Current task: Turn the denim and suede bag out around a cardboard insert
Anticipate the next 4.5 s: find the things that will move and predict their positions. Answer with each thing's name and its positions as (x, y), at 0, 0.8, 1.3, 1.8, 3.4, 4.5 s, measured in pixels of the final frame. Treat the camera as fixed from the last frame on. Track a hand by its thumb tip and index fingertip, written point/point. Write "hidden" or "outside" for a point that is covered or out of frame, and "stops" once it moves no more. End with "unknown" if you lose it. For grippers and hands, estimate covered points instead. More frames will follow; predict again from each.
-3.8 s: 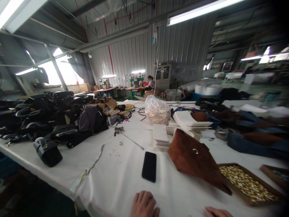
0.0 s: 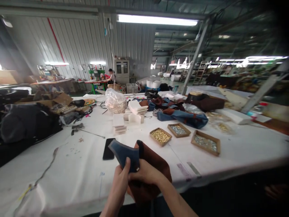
brown suede and blue denim bag: (144, 168) (137, 165) (137, 166) (137, 167) (131, 168) (148, 163)
left hand: (127, 155)/(132, 161) (124, 156)/(126, 158) (122, 157)/(126, 160) (123, 159)/(126, 162) (121, 164)/(120, 160) (123, 160)/(126, 164)
right hand: (126, 177)/(126, 167) outside outside (182, 209)/(186, 216) (136, 166)/(129, 161) (187, 148)/(192, 130)

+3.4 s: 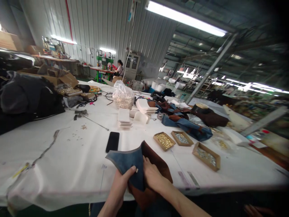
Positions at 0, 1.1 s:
brown suede and blue denim bag: (142, 170) (168, 172)
left hand: (135, 165)/(130, 159) (139, 162)/(140, 166)
right hand: (145, 168)/(137, 161) (210, 164)/(221, 148)

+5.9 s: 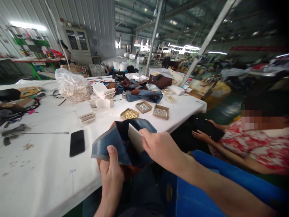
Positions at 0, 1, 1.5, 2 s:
brown suede and blue denim bag: (124, 145) (119, 150) (118, 153) (106, 161)
white cardboard insert: (136, 138) (125, 150) (121, 154) (108, 165)
left hand: (111, 144)/(114, 141) (114, 152)/(117, 158) (109, 154)/(111, 169) (97, 165)/(97, 183)

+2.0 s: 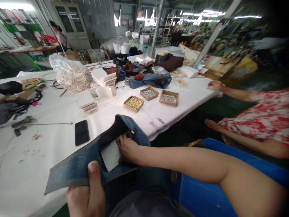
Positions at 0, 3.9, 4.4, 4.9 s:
brown suede and blue denim bag: (106, 156) (121, 140) (119, 143) (119, 143)
white cardboard insert: (112, 155) (115, 152) (120, 148) (120, 145)
left hand: (95, 161)/(97, 179) (99, 156)/(105, 158) (115, 165)/(112, 159) (117, 158)/(117, 154)

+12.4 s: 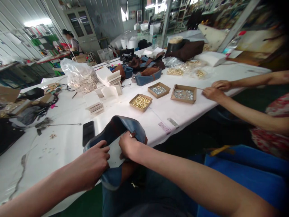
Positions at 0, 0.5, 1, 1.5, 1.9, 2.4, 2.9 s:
left hand: (101, 173)/(100, 176) (93, 167)/(100, 164) (101, 168)/(103, 169) (105, 164)/(105, 167) (103, 163)/(103, 168) (98, 163)/(103, 163) (109, 155)/(107, 154)

